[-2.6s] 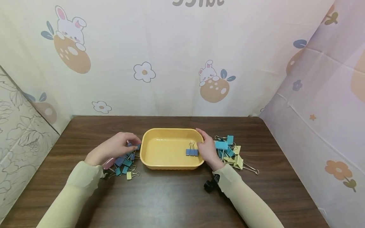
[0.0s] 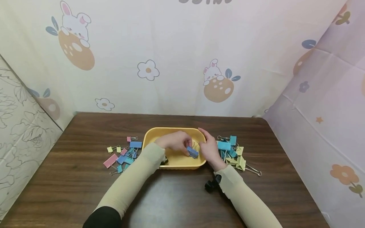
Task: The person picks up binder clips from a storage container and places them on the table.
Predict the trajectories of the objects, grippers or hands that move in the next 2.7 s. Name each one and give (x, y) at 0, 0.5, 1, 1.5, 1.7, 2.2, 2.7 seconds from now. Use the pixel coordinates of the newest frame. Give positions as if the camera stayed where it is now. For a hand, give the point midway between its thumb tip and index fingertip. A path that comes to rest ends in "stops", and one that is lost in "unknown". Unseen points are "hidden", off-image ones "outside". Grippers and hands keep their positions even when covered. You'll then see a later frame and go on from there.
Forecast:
blue binder clip: (193, 152) (190, 142) (173, 130) (140, 133) (131, 136) (124, 143) hidden
left hand: (194, 153) (192, 142) (176, 131) (142, 134) (133, 137) (125, 140) unknown

